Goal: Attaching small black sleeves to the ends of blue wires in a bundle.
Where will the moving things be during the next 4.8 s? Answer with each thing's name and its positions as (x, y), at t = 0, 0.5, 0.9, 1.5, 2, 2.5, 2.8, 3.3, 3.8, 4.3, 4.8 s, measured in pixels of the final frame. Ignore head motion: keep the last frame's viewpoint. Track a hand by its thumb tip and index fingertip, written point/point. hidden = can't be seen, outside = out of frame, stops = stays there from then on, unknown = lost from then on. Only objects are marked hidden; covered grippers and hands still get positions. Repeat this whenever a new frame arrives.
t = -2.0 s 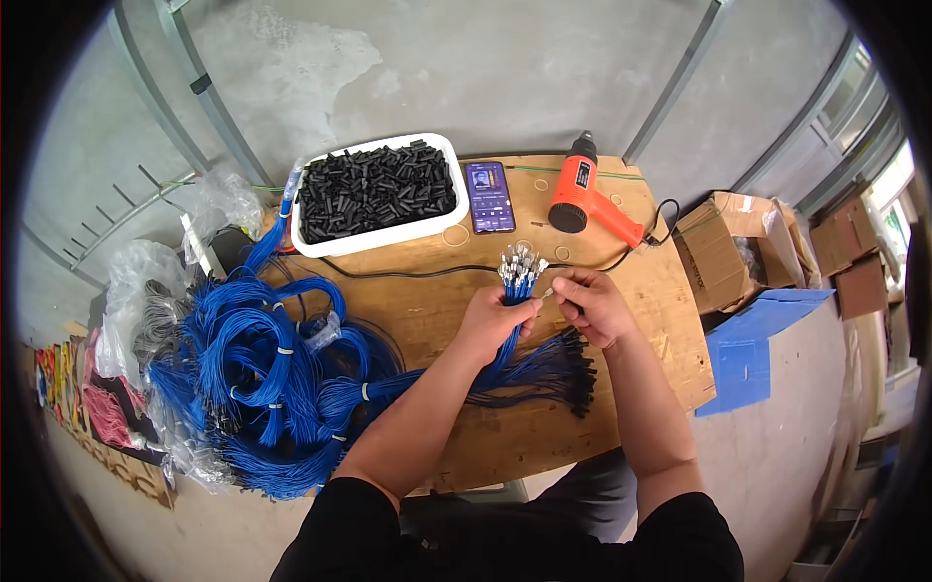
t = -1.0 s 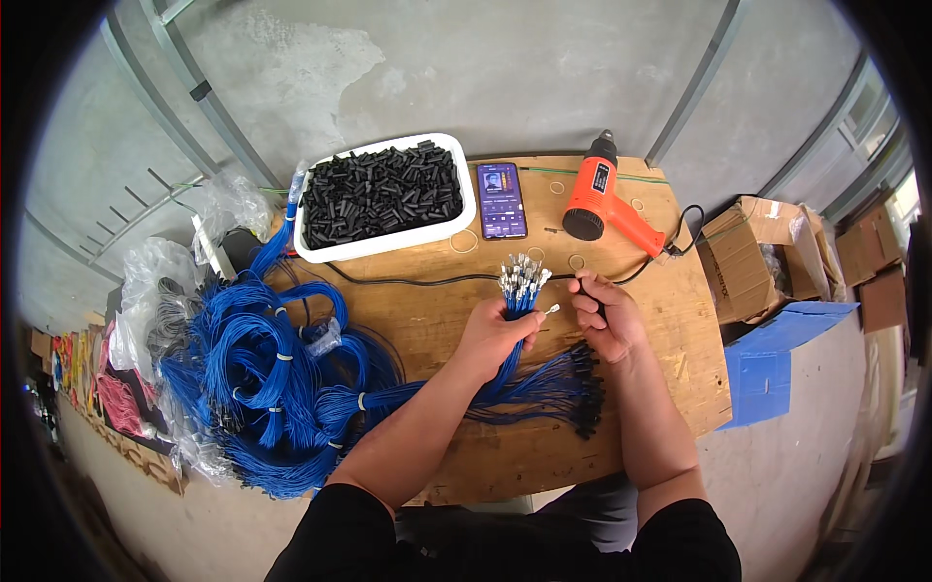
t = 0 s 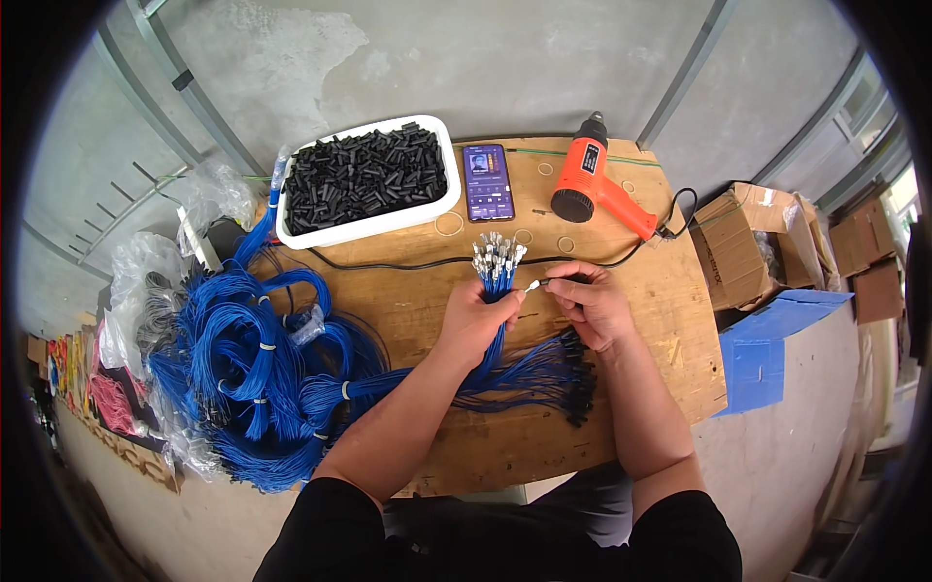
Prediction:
bundle of blue wires with metal terminals: (497, 282) (499, 282) (501, 283) (508, 286) (509, 288) (511, 290) (509, 289) (507, 289) (508, 290) (517, 291) (517, 290)
handful of black sleeves: (580, 279) (580, 282) (581, 282) (584, 280) (576, 302) (570, 307) (570, 308) (571, 308) (573, 308) (582, 301) (579, 282)
left hand: (521, 292)/(517, 301) (523, 297)/(519, 300) (526, 299)/(519, 305) (530, 301)/(527, 306) (531, 306)/(528, 310) (531, 310)/(530, 311) (532, 309)/(530, 309) (531, 307)/(529, 306) (532, 310)/(531, 309) (536, 309)/(541, 297) (540, 306)/(538, 304)

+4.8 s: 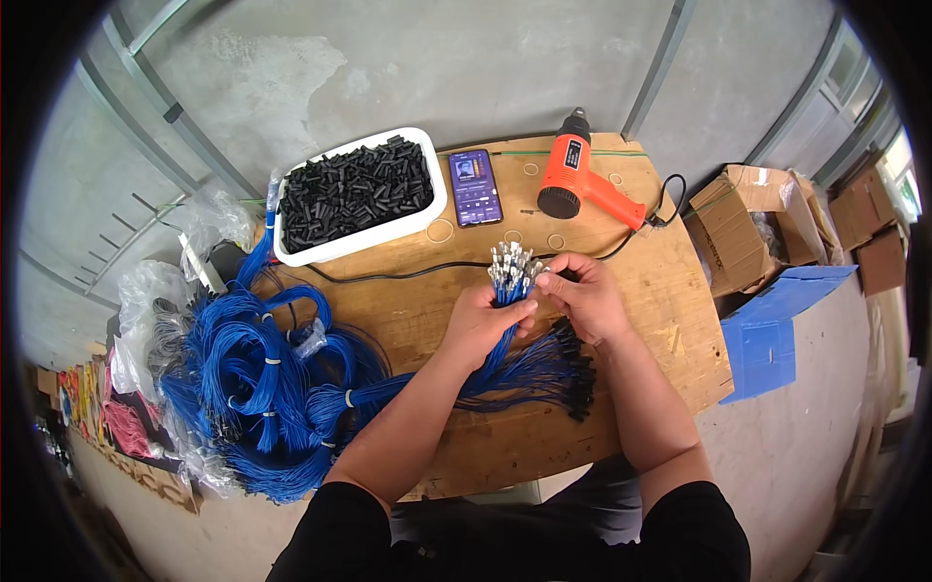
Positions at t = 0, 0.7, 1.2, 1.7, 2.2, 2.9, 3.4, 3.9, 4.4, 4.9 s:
handful of black sleeves: (569, 276) (568, 297) (569, 277) (566, 281) (566, 282) (573, 281) (572, 293) (567, 276) stops
right hand: (543, 274)/(546, 274) (550, 271)/(544, 270) (545, 280)/(544, 276) (544, 288)/(550, 285) (543, 287)/(548, 284) (567, 261)/(556, 252) (555, 273)/(545, 264) (546, 280)/(545, 270) (547, 278)/(539, 266) (548, 280)/(547, 275)

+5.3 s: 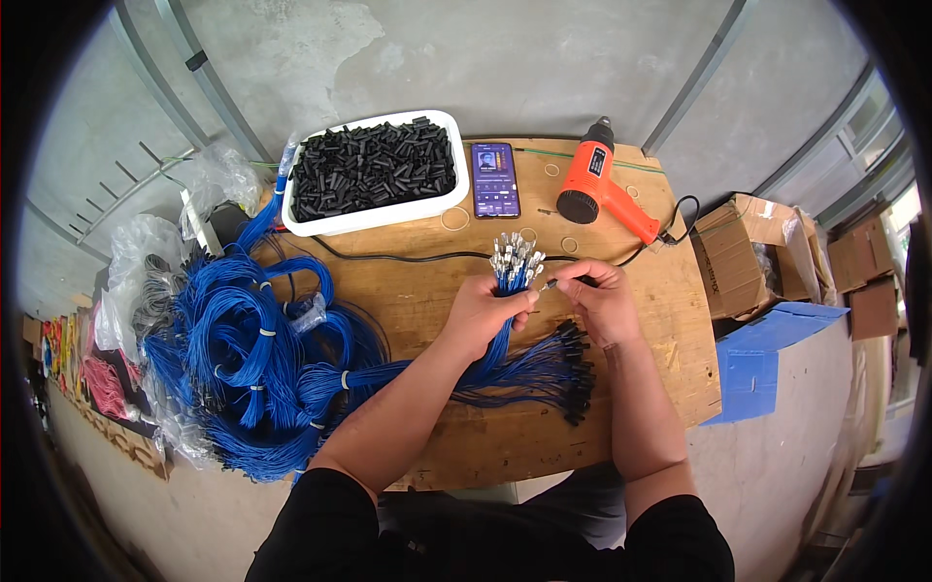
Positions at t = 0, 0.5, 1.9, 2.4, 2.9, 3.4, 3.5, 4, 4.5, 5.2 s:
handful of black sleeves: (587, 281) (583, 294) hidden (594, 295) (586, 281) (621, 275) (625, 272) (637, 272) (599, 285) (584, 280)
small black sleeve: (552, 282) (562, 281) (548, 285) (564, 310) hidden hidden hidden hidden hidden hidden
right hand: (561, 280)/(559, 277) (577, 266)/(563, 272) (547, 307)/(543, 301) (584, 265)/(579, 267) (561, 281)/(559, 279) (619, 251)/(613, 248) (630, 248)/(624, 241) (640, 246)/(633, 241) (591, 255)/(586, 256) (558, 281)/(555, 271)

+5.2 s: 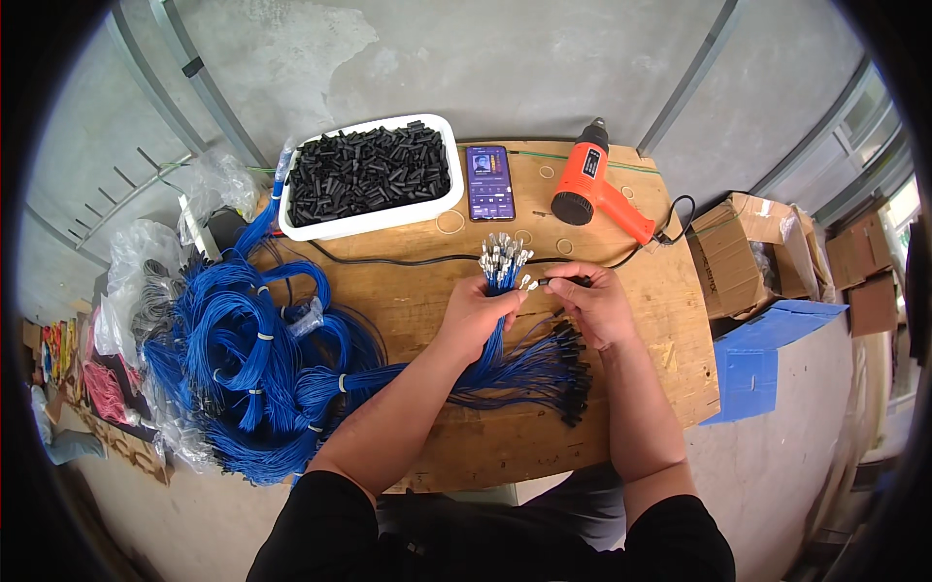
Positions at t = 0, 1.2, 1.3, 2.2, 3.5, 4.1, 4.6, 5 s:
handful of black sleeves: (580, 281) (587, 278) (586, 278) (573, 306) (583, 289) (586, 291) (578, 279) (578, 281)
right hand: (554, 282)/(550, 273) (560, 274)/(559, 273) (563, 271)/(559, 272) (558, 281)/(555, 285) (578, 263)/(565, 254) (583, 259)/(573, 260) (559, 279)/(553, 270) (552, 281)/(549, 271)

